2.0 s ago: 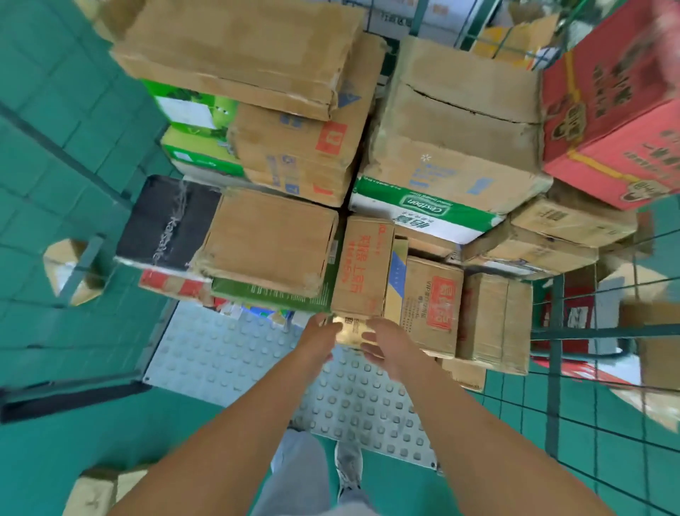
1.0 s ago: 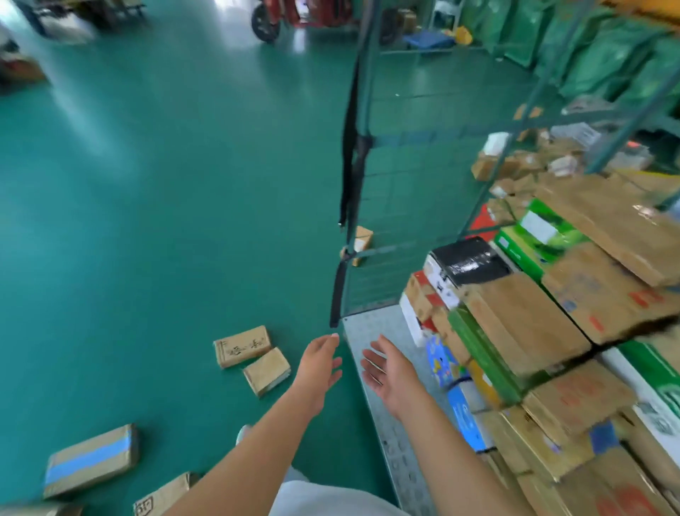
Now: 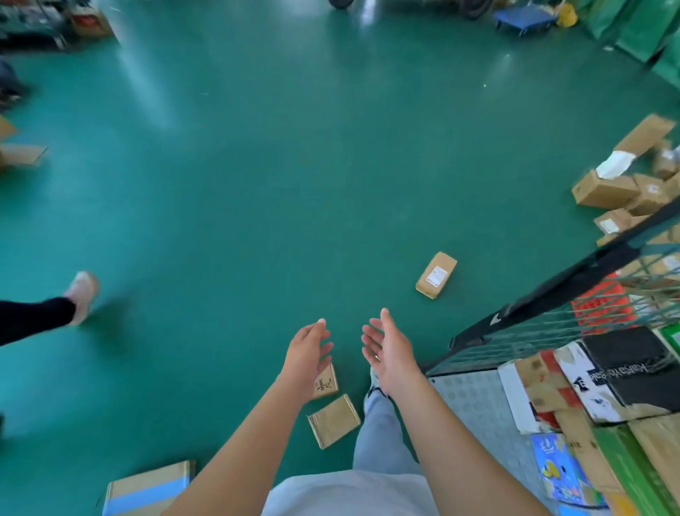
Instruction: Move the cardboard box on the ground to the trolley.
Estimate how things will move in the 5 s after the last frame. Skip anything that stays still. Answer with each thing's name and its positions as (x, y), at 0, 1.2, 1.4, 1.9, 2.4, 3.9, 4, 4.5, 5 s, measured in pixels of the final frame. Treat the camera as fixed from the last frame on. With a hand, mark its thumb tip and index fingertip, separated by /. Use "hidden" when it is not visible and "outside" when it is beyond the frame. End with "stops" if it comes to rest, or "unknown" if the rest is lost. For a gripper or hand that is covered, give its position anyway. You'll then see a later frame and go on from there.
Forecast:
long brown box with white shipping label: (437, 275) (437, 275) (437, 275) (437, 275) (438, 272) (447, 242) (441, 249) (438, 341) (479, 454)
left hand: (324, 323)/(328, 328) (449, 163)/(448, 169) (453, 176)/(451, 179) (443, 237)/(439, 240) (427, 273)/(423, 276) (457, 234)/(443, 243) (452, 244)/(439, 248) (444, 334)/(434, 332) (486, 438)/(472, 433)
right hand: (381, 313)/(365, 324) (476, 183)/(466, 188) (473, 198)/(466, 201) (456, 256)/(449, 264) (440, 280)/(445, 290) (452, 237)/(432, 245) (449, 245)/(427, 260) (428, 344)/(414, 344) (461, 459)/(448, 457)

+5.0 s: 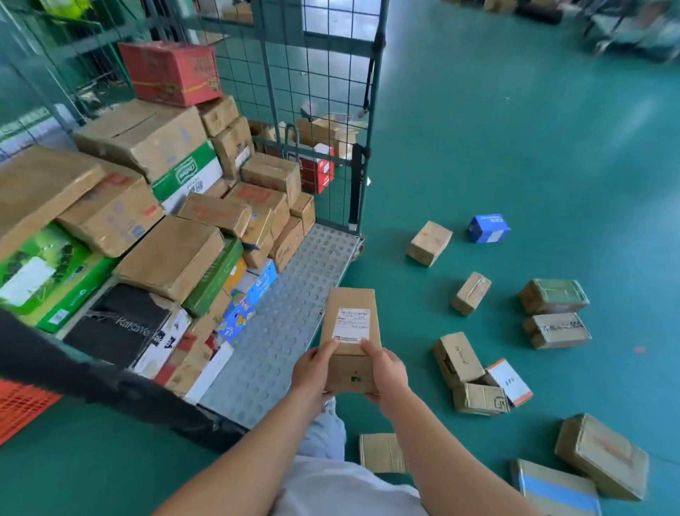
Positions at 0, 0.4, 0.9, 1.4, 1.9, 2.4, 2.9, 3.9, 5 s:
long brown box with white shipping label: (352, 336) (352, 265) (297, 210) (278, 191) (251, 184) (244, 188) stops
left hand: (337, 342)/(338, 352) (339, 257)/(339, 267) (288, 202)/(289, 211) (277, 179)/(278, 188) (257, 173)/(255, 172) (259, 175)/(253, 186) (277, 205)/(272, 216) (487, 326)/(484, 332) (501, 325)/(498, 329)
right hand: (363, 342)/(364, 351) (361, 257)/(365, 271) (304, 199)/(315, 214) (289, 173)/(299, 181) (264, 166)/(270, 173) (273, 177)/(266, 176) (286, 198)/(283, 203) (452, 314)/(453, 316) (480, 345)/(471, 345)

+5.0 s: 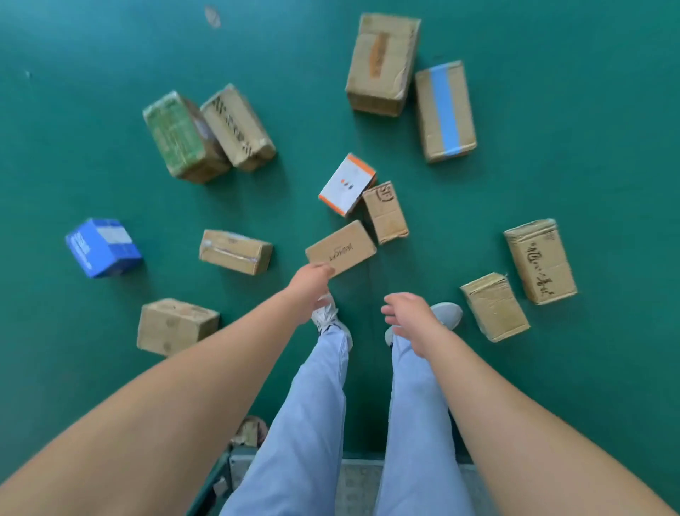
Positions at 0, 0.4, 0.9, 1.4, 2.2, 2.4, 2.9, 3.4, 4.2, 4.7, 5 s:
brown Jellycat box: (341, 250) (341, 250) (339, 257) (271, 279) outside outside outside outside outside outside outside
left hand: (330, 272)/(333, 268) (313, 265)/(313, 266) (314, 250)/(315, 260) (223, 287)/(233, 310) outside outside outside outside outside outside outside
right hand: (392, 307)/(390, 311) (359, 260)/(361, 263) (349, 239)/(366, 243) (292, 256)/(314, 267) outside outside outside outside outside outside outside

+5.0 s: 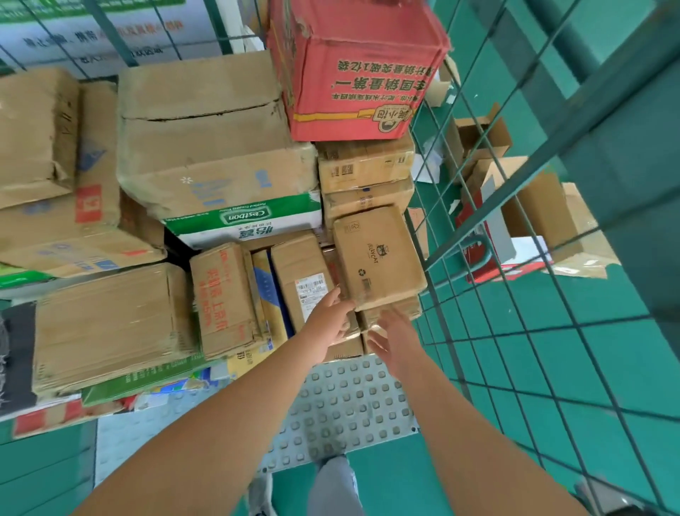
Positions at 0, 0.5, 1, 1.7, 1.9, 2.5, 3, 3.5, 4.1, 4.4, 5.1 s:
left hand: (354, 304)/(339, 290) (328, 482)/(333, 471) outside outside outside outside outside/(490, 500) outside outside outside outside
right hand: (381, 316)/(385, 307) (378, 509)/(371, 496) outside outside outside outside outside outside outside outside outside

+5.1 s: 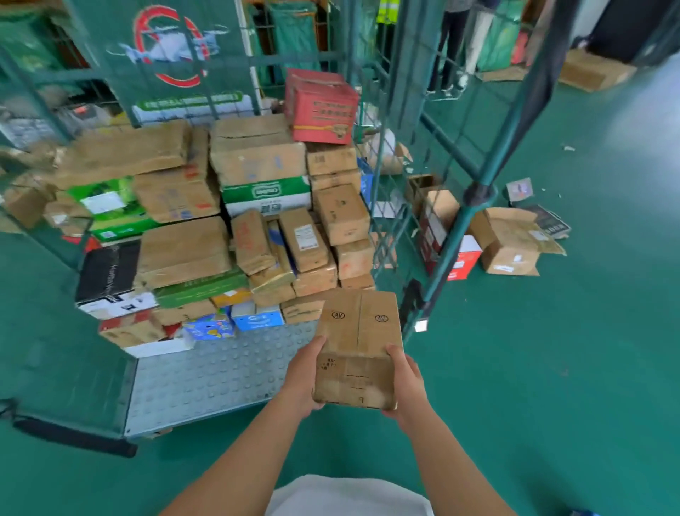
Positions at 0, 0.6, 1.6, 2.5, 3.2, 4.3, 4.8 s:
brown box with round AV marks: (358, 347) (218, 306) (245, 110) (260, 102) (256, 112) stops
left hand: (329, 336)/(336, 350) (176, 312)/(193, 318) (219, 109)/(225, 122) (247, 118)/(237, 110) (218, 201)/(224, 202) (568, 449)/(563, 459) outside
right hand: (390, 348)/(392, 353) (242, 302)/(256, 305) (254, 104)/(273, 114) (273, 112)/(276, 123) (234, 210)/(235, 219) outside outside

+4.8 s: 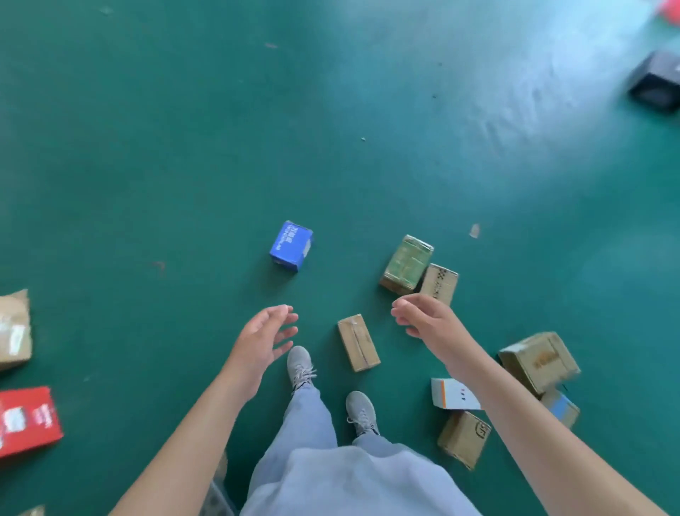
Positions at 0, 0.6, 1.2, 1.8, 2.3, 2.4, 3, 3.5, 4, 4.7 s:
brown box with green taped side: (407, 264) (407, 264) (407, 264) (411, 257) (388, 255) (385, 247) (341, 231) (274, 435) outside outside
left hand: (283, 311)/(293, 314) (361, 233)/(363, 241) (401, 251)/(400, 254) (411, 270)/(395, 260) (395, 255)/(370, 266) (389, 245)/(367, 260) (346, 238)/(331, 259) (271, 481)/(287, 455) outside outside
right hand: (399, 303)/(392, 306) (427, 251)/(423, 253) (424, 269)/(421, 271) (411, 273)/(418, 280) (401, 245)/(390, 251) (395, 240)/(384, 242) (352, 229)/(337, 234) (284, 370)/(296, 368) outside outside

